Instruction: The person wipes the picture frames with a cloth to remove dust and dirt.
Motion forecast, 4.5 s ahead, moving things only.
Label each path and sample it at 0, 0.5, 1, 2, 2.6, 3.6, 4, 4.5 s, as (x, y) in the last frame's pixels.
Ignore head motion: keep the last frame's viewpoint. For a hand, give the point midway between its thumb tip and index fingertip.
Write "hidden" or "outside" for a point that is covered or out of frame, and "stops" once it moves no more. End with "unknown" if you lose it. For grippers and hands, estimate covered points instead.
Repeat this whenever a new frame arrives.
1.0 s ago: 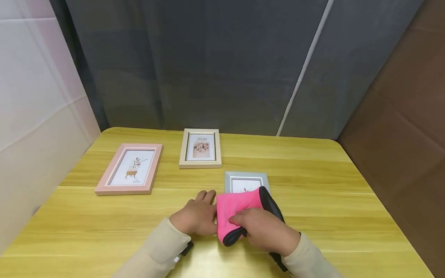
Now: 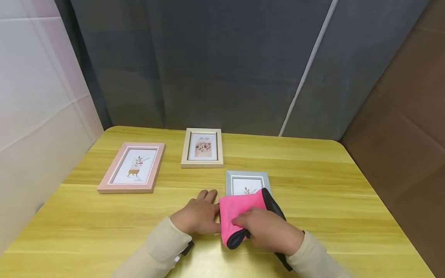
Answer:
pink cloth with black trim: (248, 217) (244, 180) (248, 211) (244, 200) (244, 212) (254, 204) (248, 213) hidden
left hand: (217, 216) (218, 215) (218, 217) (218, 218) (218, 216) (210, 206) (211, 189) unknown
right hand: (231, 227) (226, 192) (230, 221) (227, 210) (230, 221) (239, 211) (229, 224) unknown

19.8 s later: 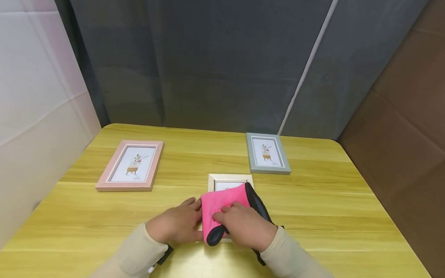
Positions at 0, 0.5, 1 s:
pink cloth with black trim: (231, 212) (229, 188) (232, 202)
right hand: (211, 228) (209, 200) (217, 214)

